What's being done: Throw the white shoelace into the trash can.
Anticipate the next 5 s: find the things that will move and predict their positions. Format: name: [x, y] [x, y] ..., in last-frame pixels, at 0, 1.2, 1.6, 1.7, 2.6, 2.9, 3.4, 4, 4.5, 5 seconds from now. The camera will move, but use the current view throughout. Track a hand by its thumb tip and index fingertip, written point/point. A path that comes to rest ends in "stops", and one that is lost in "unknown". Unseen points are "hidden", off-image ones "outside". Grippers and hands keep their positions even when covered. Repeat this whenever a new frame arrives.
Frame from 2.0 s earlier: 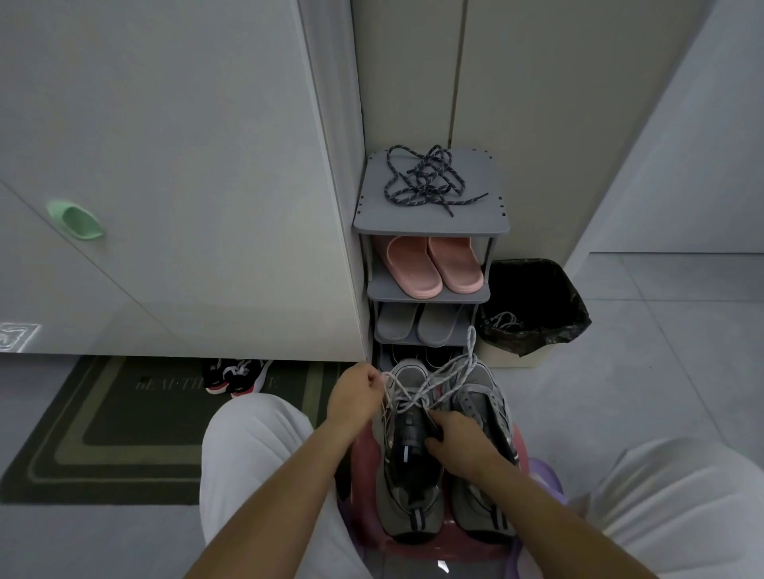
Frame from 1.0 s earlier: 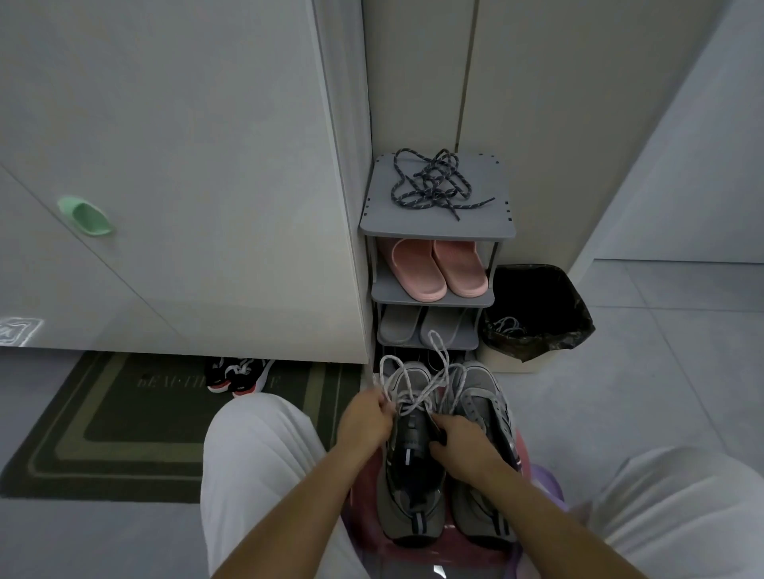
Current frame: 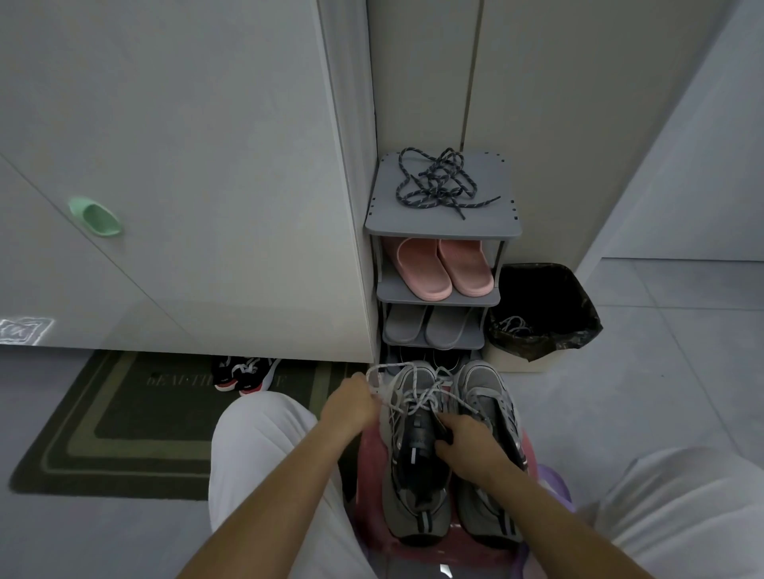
left hand: [376, 393]/[371, 395] [399, 403]/[401, 404] [361, 384]/[364, 387] [383, 398]/[384, 397] [400, 414]/[405, 409] [404, 410]/[408, 396] [404, 403]/[410, 400] [404, 404]/[405, 407] [394, 389]/[393, 400] [387, 391]/[393, 387]
right hand: [437, 438]/[429, 426] [438, 440]/[431, 432] [439, 439]/[429, 428] [439, 440]/[431, 429] [440, 439]/[433, 428] [440, 440]/[431, 427] [441, 439]/[433, 431] [439, 440]/[429, 429] [446, 405]/[438, 413] [445, 402]/[441, 409]

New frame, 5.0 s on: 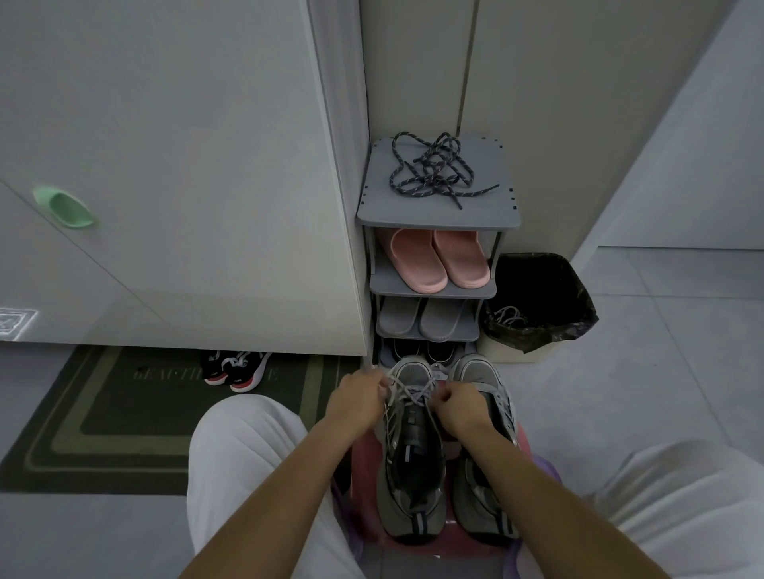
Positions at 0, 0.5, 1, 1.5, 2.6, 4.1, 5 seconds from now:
white shoelace: [411, 389] [418, 391] [418, 391] [420, 393] [422, 391] [430, 387] [434, 375]
left hand: [381, 387]/[388, 383] [414, 403]/[395, 403] [413, 416]/[397, 418] [415, 432]/[396, 425] [411, 427]/[394, 421] stops
right hand: [441, 398]/[437, 406] [433, 394]/[437, 409] [432, 386]/[439, 388] [444, 381]/[447, 382] [431, 396]/[444, 406] [433, 398]/[438, 409] [443, 384]/[449, 399]

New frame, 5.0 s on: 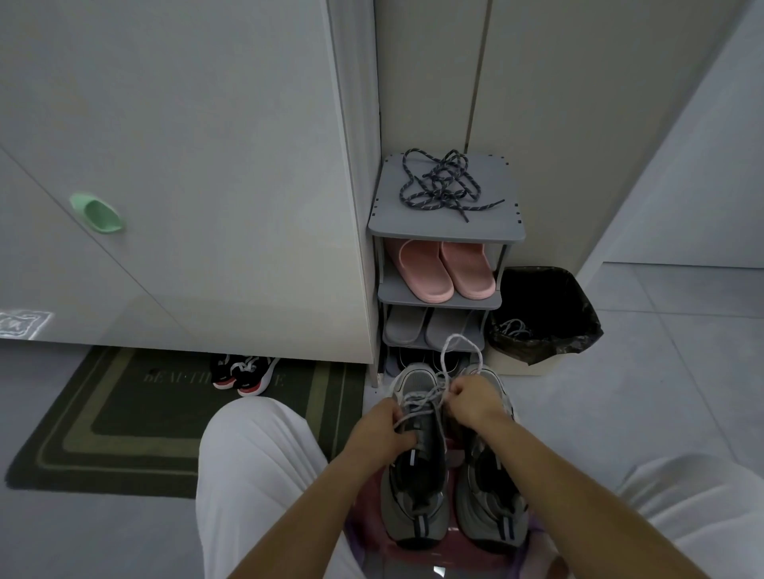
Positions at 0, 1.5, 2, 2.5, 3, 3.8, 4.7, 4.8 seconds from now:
white shoelace: [439, 382] [436, 389] [432, 392] [429, 393] [430, 392] [431, 391] [424, 392] [420, 389]
left hand: [416, 432]/[401, 423] [417, 436]/[401, 423] [417, 434]/[402, 421] [402, 407]/[400, 404] [404, 377]/[397, 383] [412, 384]/[403, 391] [406, 393]/[395, 405] [396, 376]/[389, 390]
right hand: [448, 391]/[453, 406] [457, 388]/[457, 399] [456, 402]/[454, 405] [420, 432]/[442, 439] [441, 437]/[443, 439] [440, 435]/[439, 435] stops

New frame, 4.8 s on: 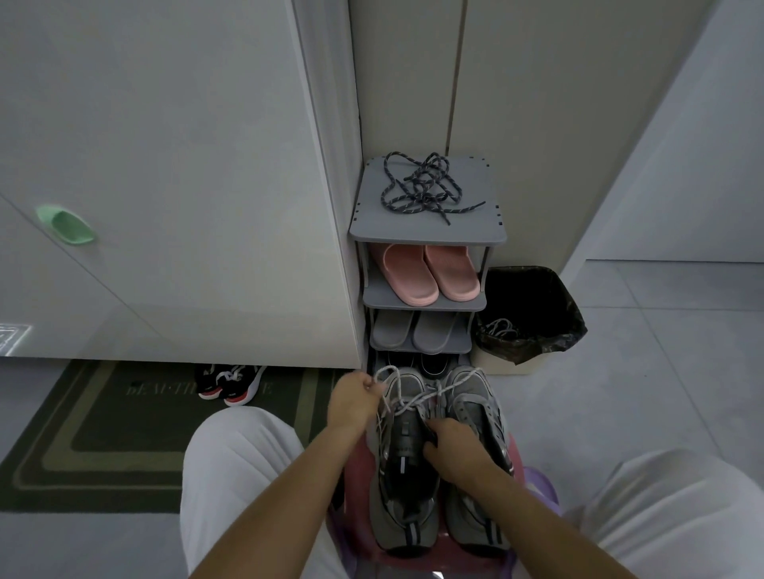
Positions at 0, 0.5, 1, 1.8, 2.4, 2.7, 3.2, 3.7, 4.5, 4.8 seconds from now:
left hand: [382, 382]/[374, 396] [392, 405]/[386, 413] [386, 382]/[380, 390] [387, 402]/[384, 397] [358, 388]/[360, 387] [387, 408]/[388, 409] [346, 379]/[351, 386] [388, 406]/[378, 409] [375, 411]/[372, 409] [395, 405]/[399, 398]
right hand: [429, 438]/[427, 435] [426, 438]/[427, 440] [428, 438]/[427, 435] [428, 440]/[429, 438] [427, 440]/[428, 442] [427, 440]/[428, 439] [428, 440]/[428, 442] [428, 438]/[427, 437] [414, 437]/[427, 443] [426, 395]/[421, 386]

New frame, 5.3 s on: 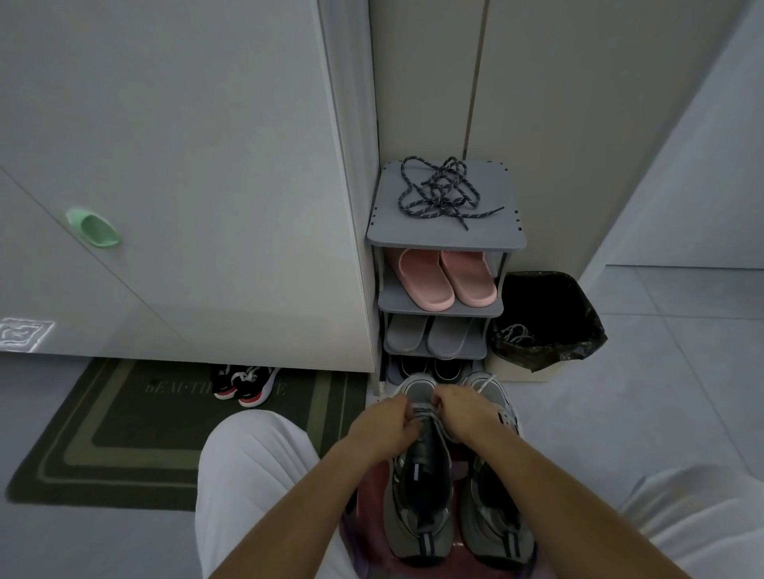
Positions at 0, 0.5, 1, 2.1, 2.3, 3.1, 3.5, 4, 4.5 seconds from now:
white shoelace: [423, 407] [422, 407] [424, 401] [433, 386] [438, 381] [429, 389] [437, 382] [433, 389] [430, 404]
left hand: [420, 419]/[408, 417] [423, 435]/[412, 402] [426, 435]/[413, 405] [430, 436]/[423, 416] [431, 437]/[423, 414] [429, 436]/[420, 412] [432, 436]/[421, 398] [427, 435]/[412, 394] [431, 436]/[410, 395]
right hand: [443, 402]/[435, 400] [437, 395]/[441, 393] [433, 386]/[439, 387] [450, 373]/[461, 387] [451, 352]/[461, 371] [446, 385]/[450, 401] [443, 385]/[463, 402] [446, 388]/[447, 398] [439, 394]/[454, 413]

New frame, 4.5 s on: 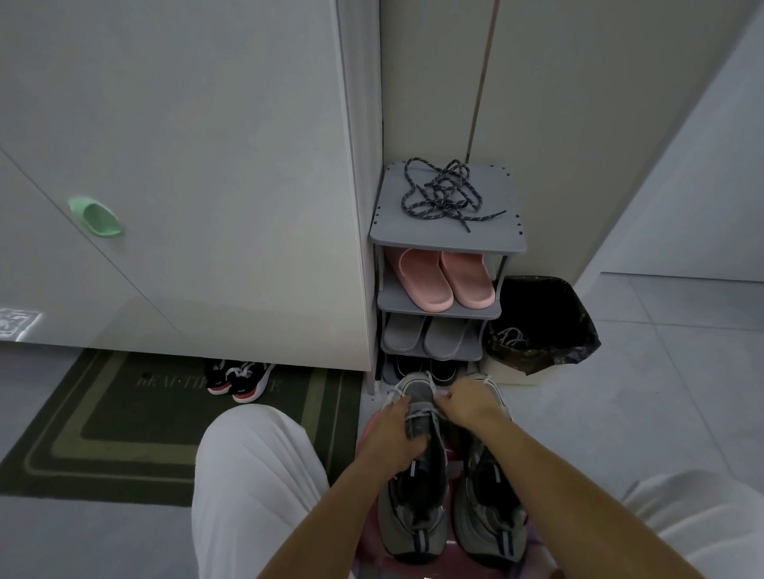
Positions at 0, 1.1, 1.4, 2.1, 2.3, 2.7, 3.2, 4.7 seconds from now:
white shoelace: [427, 404] [441, 390] [436, 392] [434, 395] [428, 403] [432, 403] [416, 407] [409, 383]
left hand: [428, 435]/[408, 394] [426, 434]/[411, 396] [427, 435]/[407, 393] [429, 435]/[408, 393] [431, 435]/[411, 395] [427, 432]/[414, 400] [401, 407]/[407, 405] [419, 421]/[407, 407]
right hand: [436, 393]/[451, 413] [452, 359]/[458, 376] [439, 379]/[453, 399] [452, 384]/[456, 391] [434, 400]/[445, 409] [444, 386]/[448, 395] [421, 427]/[429, 426] [409, 365]/[408, 371]

